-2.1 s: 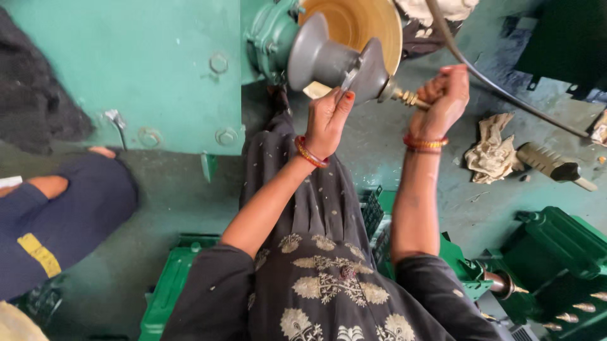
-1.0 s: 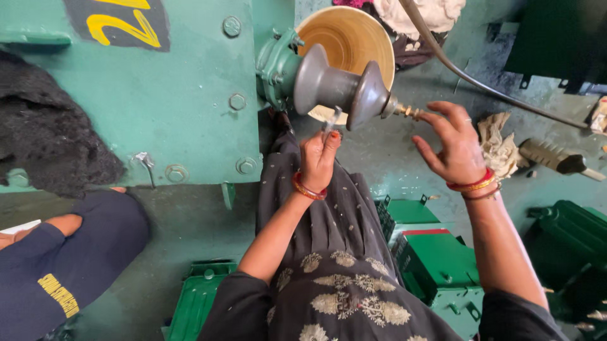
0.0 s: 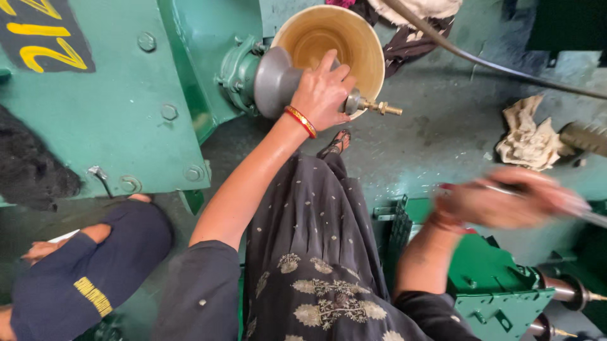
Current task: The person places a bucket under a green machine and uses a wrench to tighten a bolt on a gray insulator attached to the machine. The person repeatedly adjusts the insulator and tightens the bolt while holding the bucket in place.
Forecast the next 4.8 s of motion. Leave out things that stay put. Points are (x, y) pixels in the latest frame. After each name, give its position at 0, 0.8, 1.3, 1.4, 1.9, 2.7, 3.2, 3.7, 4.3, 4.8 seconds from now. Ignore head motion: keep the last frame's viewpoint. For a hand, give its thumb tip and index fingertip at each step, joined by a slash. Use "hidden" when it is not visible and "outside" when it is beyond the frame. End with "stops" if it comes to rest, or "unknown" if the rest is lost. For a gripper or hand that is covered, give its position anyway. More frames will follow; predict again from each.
steel open-ended wrench: (536, 199) (398, 112) (523, 168) (489, 162) (335, 138) (271, 169) (290, 154) (279, 160) (289, 164) (488, 156)
left hand: (346, 119)/(347, 84) (344, 130)/(354, 40) (353, 143)/(349, 54) (352, 141)/(348, 53) (348, 136)/(368, 133) (276, 160)/(288, 170) (295, 148)/(304, 157) (284, 155)/(293, 162) (297, 156)/(310, 164) (345, 120)/(346, 80)
right hand: (532, 189)/(548, 182) (456, 156)/(466, 156) (477, 153)/(458, 168) (496, 170)/(477, 176) (353, 164)/(358, 159) (481, 85)/(449, 88) (401, 70)/(398, 77) (355, 120)/(367, 98) (332, 165)/(333, 126) (470, 162)/(462, 162)

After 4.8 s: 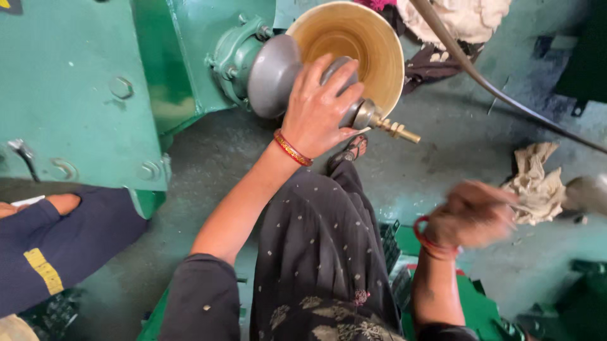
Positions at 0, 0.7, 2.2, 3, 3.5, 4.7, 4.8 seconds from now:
steel open-ended wrench: (512, 206) (434, 144) (584, 246) (429, 122) (537, 159) (458, 123) (466, 137)
left hand: (351, 130)/(361, 83) (355, 132)/(357, 54) (354, 143)/(347, 58) (355, 138)/(350, 44) (358, 149)/(352, 66) (359, 110)/(362, 108) (358, 117)/(361, 109)
right hand: (490, 209)/(479, 206) (429, 155)/(424, 154) (526, 230)/(521, 185) (439, 148)/(447, 144) (466, 159)/(466, 151) (446, 149)/(422, 155) (461, 149)/(434, 152)

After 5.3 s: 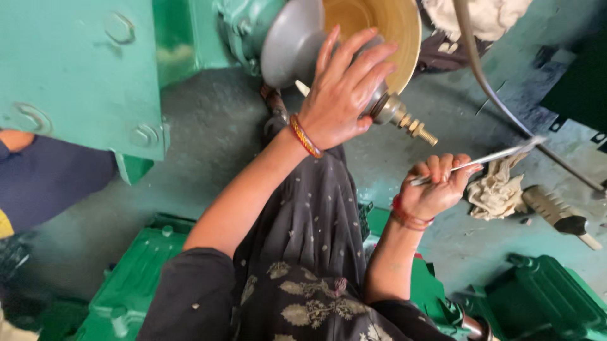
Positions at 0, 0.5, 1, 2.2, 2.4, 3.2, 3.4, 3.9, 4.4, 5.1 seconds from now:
steel open-ended wrench: (477, 162) (428, 147) (473, 161) (292, 177) (284, 180) (270, 169) (274, 171) (296, 208) (320, 193) (287, 138)
left hand: (367, 123)/(387, 71) (371, 126)/(387, 35) (373, 120)/(388, 74) (298, 175)/(308, 191) (291, 178)/(302, 192) (272, 169)/(280, 179) (275, 171)/(283, 178) (301, 207)/(316, 218) (330, 166)/(335, 176) (289, 100)/(309, 111)
right hand: (474, 165)/(458, 172) (441, 152)/(421, 167) (473, 173)/(446, 187) (355, 124)/(388, 70) (374, 126)/(395, 106) (407, 102)/(400, 109) (403, 100)/(397, 96) (297, 257)/(304, 216) (406, 117)/(406, 105) (408, 114)/(406, 108)

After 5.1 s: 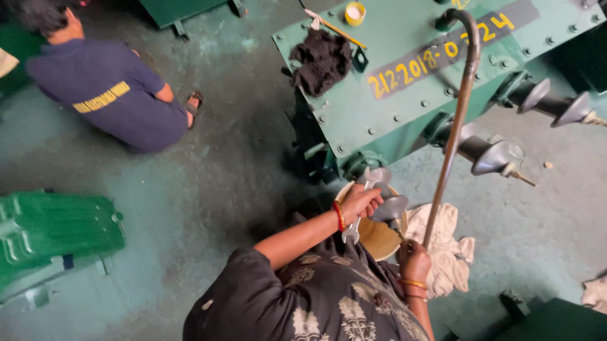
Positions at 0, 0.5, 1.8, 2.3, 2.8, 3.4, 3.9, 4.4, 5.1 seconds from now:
steel open-ended wrench: (360, 208) (334, 236) (380, 263) (376, 250) (373, 242) (374, 236) (372, 244) (377, 243) (371, 232)
small brass nut: hidden (404, 240) (405, 252) (405, 247) (407, 244) (417, 256) (410, 246) (403, 242) (400, 239)
left hand: (380, 195)/(379, 206) (342, 218)/(343, 223) (388, 236)/(400, 248) (389, 233)/(402, 242) (391, 231)/(405, 240) (387, 231)/(395, 238) (383, 230)/(396, 237) (391, 233)/(403, 241) (383, 222)/(396, 230)
right hand: (407, 248)/(406, 247) (404, 247)/(408, 247) (399, 264)/(405, 253) (390, 256)/(396, 252) (391, 255)/(398, 254) (401, 267)/(417, 258) (400, 247)/(412, 242) (390, 241)/(393, 247) (392, 243)/(399, 246)

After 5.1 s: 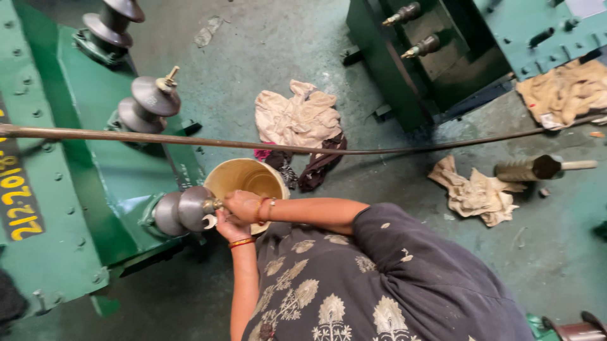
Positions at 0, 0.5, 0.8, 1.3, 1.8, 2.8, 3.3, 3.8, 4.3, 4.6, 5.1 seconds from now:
steel open-ended wrench: (226, 221) (231, 219) (228, 221) (225, 215) (226, 221) (252, 206) (252, 204) (256, 201) (259, 203) (254, 203) (250, 200)
small brass nut: (221, 204) (227, 201) (221, 204) (221, 197) (221, 204) (239, 191) (238, 191) (231, 195) (242, 190) (241, 191) (232, 191)
left hand: (215, 208)/(226, 194) (221, 207)/(232, 191) (222, 204)/(230, 190) (217, 206)/(228, 191) (222, 205)/(228, 196) (226, 199)/(236, 194) (232, 195)/(240, 191) (232, 197)/(239, 194) (236, 197)/(242, 189) (237, 194)/(239, 190) (234, 194)/(234, 187)
right hand: (224, 214)/(230, 204) (232, 218)/(231, 209) (231, 218)/(227, 210) (231, 213)/(228, 208) (226, 208)/(228, 205) (236, 187)/(253, 192) (233, 187)/(247, 193) (236, 200)/(243, 190) (244, 195)/(249, 188) (235, 186)/(251, 194) (231, 190)/(248, 197)

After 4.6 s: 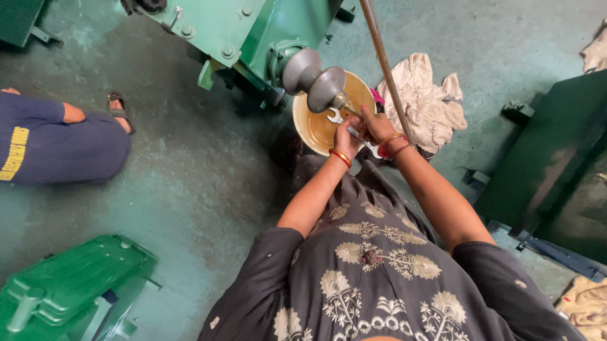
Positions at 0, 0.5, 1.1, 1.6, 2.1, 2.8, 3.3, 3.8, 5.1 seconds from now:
steel open-ended wrench: (357, 134) (356, 128) (353, 126) (359, 150) (387, 144) (335, 148) (344, 147) (395, 83) (353, 148)
left hand: (355, 112)/(360, 112) (351, 109)/(359, 105) (344, 109)/(363, 108) (357, 132)/(365, 139) (349, 141)/(349, 132) (362, 119)/(362, 118) (359, 117)/(358, 117) (347, 118)/(352, 121) (344, 117)/(353, 120)
right hand: (363, 106)/(362, 125) (358, 105)/(359, 124) (357, 114)/(363, 120) (366, 136)/(371, 129) (396, 123)/(388, 124) (358, 125)/(352, 119) (361, 125)/(354, 126) (361, 111)/(366, 110) (364, 119)/(360, 118)

